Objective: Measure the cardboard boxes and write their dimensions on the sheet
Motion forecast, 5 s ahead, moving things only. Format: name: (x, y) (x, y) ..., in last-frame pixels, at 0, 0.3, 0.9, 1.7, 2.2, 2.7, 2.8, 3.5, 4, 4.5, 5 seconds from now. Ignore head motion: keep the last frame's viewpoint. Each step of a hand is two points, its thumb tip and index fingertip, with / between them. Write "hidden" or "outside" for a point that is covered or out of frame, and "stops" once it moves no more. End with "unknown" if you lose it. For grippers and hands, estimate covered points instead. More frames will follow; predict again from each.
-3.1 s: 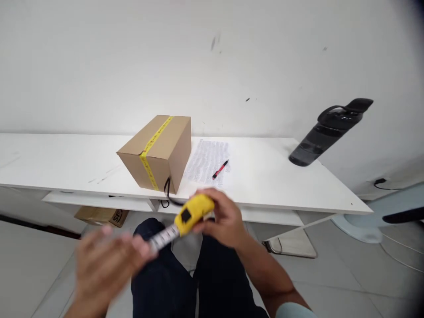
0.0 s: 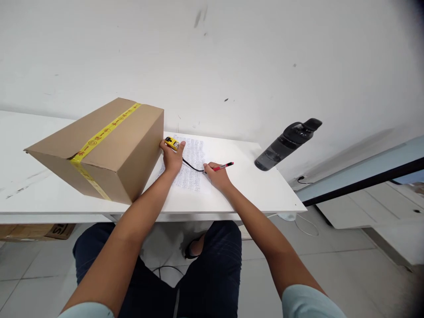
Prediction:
yellow tape measure: (172, 143) (171, 142) (171, 143) (172, 142) (171, 142) (171, 144) (170, 143) (171, 144) (174, 174) (163, 231) (180, 257)
red and black pen: (221, 167) (220, 167) (221, 167) (221, 166) (221, 165) (220, 166) (221, 164) (210, 161) (218, 161) stops
left hand: (183, 142)/(167, 139) (183, 142)/(167, 139) (183, 142)/(168, 140) (183, 142)/(169, 140) (184, 141)/(170, 140) (183, 141)/(169, 140) (182, 140)/(168, 140) (182, 141)/(169, 140) (187, 176)/(173, 158) (142, 266)/(140, 260) (51, 234)/(66, 223)
right hand: (204, 165)/(210, 174) (204, 166)/(207, 174) (205, 165)/(210, 174) (205, 164)/(209, 173) (206, 164)/(212, 173) (205, 164)/(212, 173) (206, 163)/(212, 172) (219, 162)/(219, 157) (214, 167)/(187, 171) (160, 237)/(161, 213) (159, 299)/(182, 240)

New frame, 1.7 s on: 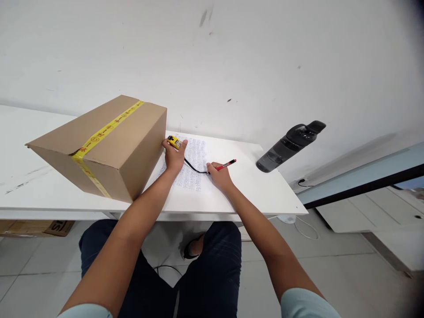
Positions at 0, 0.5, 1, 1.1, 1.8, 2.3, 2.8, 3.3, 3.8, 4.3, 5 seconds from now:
yellow tape measure: (174, 141) (173, 141) (173, 143) (172, 142) (173, 143) (176, 172) (165, 230) (183, 257) (188, 165) (141, 153) (182, 183)
red and black pen: (223, 166) (223, 165) (222, 166) (223, 164) (211, 161) (221, 162) stops
left hand: (185, 141)/(171, 139) (186, 140)/(172, 139) (185, 140)/(171, 139) (184, 140)/(170, 139) (184, 140)/(171, 138) (190, 175)/(175, 157) (144, 265)/(142, 259) (52, 230)/(68, 219) outside (41, 152)/(55, 139) outside
right hand: (207, 164)/(211, 173) (208, 164)/(213, 173) (207, 164)/(214, 173) (208, 163)/(214, 172) (221, 162)/(221, 157) (217, 167)/(189, 171) (162, 236)/(163, 212) (162, 299)/(185, 240) (181, 179)/(196, 151) (128, 166)/(138, 135) (175, 199)/(185, 164)

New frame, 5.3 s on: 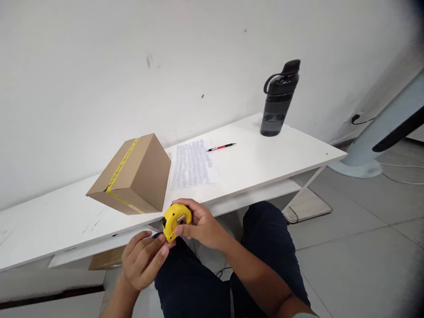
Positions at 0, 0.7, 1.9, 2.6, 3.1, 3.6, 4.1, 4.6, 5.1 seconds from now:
yellow tape measure: (176, 220) (221, 195) (193, 150) (174, 156) (182, 212) (192, 211) (196, 277) (195, 196) (198, 175)
cardboard box with yellow tape: (132, 175) (133, 182) (130, 197) (130, 197) (130, 197) (130, 197) (122, 202) (151, 196) (168, 192)
left hand: (164, 242)/(170, 252) (126, 192)/(119, 180) (46, 242)/(42, 238) (82, 230)/(73, 223) (134, 255)/(138, 259) unknown
right hand: (173, 231)/(171, 203) (217, 201)/(220, 184) (194, 153)/(201, 132) (173, 164)/(173, 143) (183, 224)/(182, 196) (188, 214)/(190, 188) (211, 297)/(173, 220) (194, 198)/(195, 172) (203, 171)/(199, 173)

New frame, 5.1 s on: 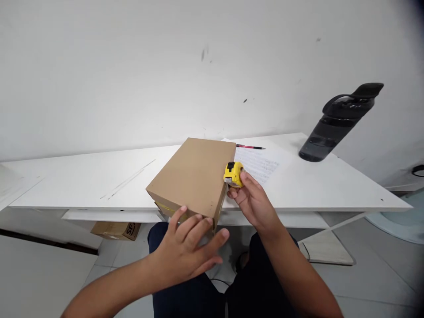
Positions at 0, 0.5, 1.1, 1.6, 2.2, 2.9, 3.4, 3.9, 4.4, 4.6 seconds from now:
yellow tape measure: (233, 174) (238, 233) (291, 191) (261, 187) (245, 186) (243, 198) (241, 204) (242, 204) (241, 176) (239, 177)
left hand: (219, 257)/(224, 234) (207, 242)/(219, 237) (133, 165)/(136, 161) (145, 172)/(150, 163) (164, 180)/(169, 165) (166, 182)/(169, 166) (165, 181)/(168, 165) (165, 181)/(167, 165) (161, 180)/(168, 166) (160, 180)/(166, 165)
right hand: (241, 172)/(233, 173) (239, 248)/(244, 212) (286, 198)/(306, 181) (257, 196)/(275, 176) (238, 196)/(255, 175) (232, 206)/(251, 184) (238, 207)/(247, 189) (228, 230)/(260, 221) (237, 170)/(236, 175) (233, 170)/(222, 169)

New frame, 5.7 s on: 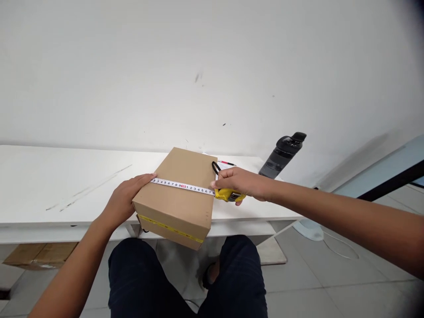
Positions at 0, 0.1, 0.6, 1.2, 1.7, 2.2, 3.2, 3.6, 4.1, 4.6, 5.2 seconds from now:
yellow tape measure: (228, 193) (227, 191) (232, 186) (248, 233) (219, 221) (210, 186) (210, 160) (211, 161) (201, 158) (202, 159) (203, 163)
cardboard box with yellow tape: (178, 196) (178, 196) (178, 196) (178, 196) (179, 182) (162, 179) stops
left hand: (144, 190)/(156, 174) (144, 189)/(155, 172) (127, 183)/(142, 170) (160, 229)/(166, 209) (123, 188)/(128, 178) (129, 217)/(119, 196) (127, 174)/(135, 163) (145, 186)/(141, 162) (148, 194)/(142, 162) (145, 191)/(137, 159) (145, 189)/(139, 163)
right hand: (204, 187)/(224, 187) (205, 186)/(223, 189) (221, 171)/(228, 188) (257, 219)/(245, 221) (222, 204)/(213, 203) (205, 168)/(200, 176) (201, 168)/(204, 164) (202, 170)/(206, 165) (193, 169)/(197, 163) (192, 169)/(199, 163) (192, 173)/(200, 166)

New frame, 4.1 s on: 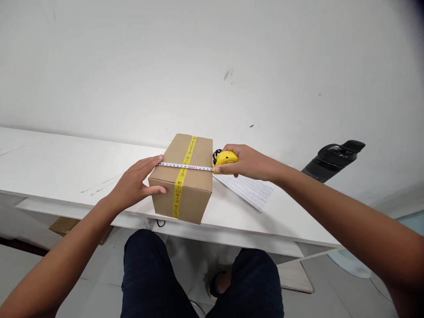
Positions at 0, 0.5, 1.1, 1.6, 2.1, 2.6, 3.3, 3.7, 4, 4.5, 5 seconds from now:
yellow tape measure: (226, 160) (226, 161) (227, 166) (228, 167) (223, 175) (236, 144) (228, 150) (255, 148) (231, 136) (210, 136) (211, 139)
left hand: (167, 190)/(164, 158) (165, 187)/(159, 154) (165, 185)/(161, 158) (145, 186)/(145, 180) (167, 234)/(164, 254) (209, 201)/(217, 209) (183, 197)/(188, 201) (182, 189)/(188, 189) (211, 185)/(213, 185) (218, 193)/(213, 187) (218, 194)/(207, 194)
right hand: (215, 171)/(220, 165) (215, 171)/(222, 166) (214, 175)/(223, 169) (217, 178)/(224, 162) (222, 172)/(219, 158) (221, 150)/(226, 130) (217, 154)/(220, 131) (237, 149)/(251, 115) (220, 136)/(221, 116) (202, 143)/(199, 127) (203, 147)/(205, 130)

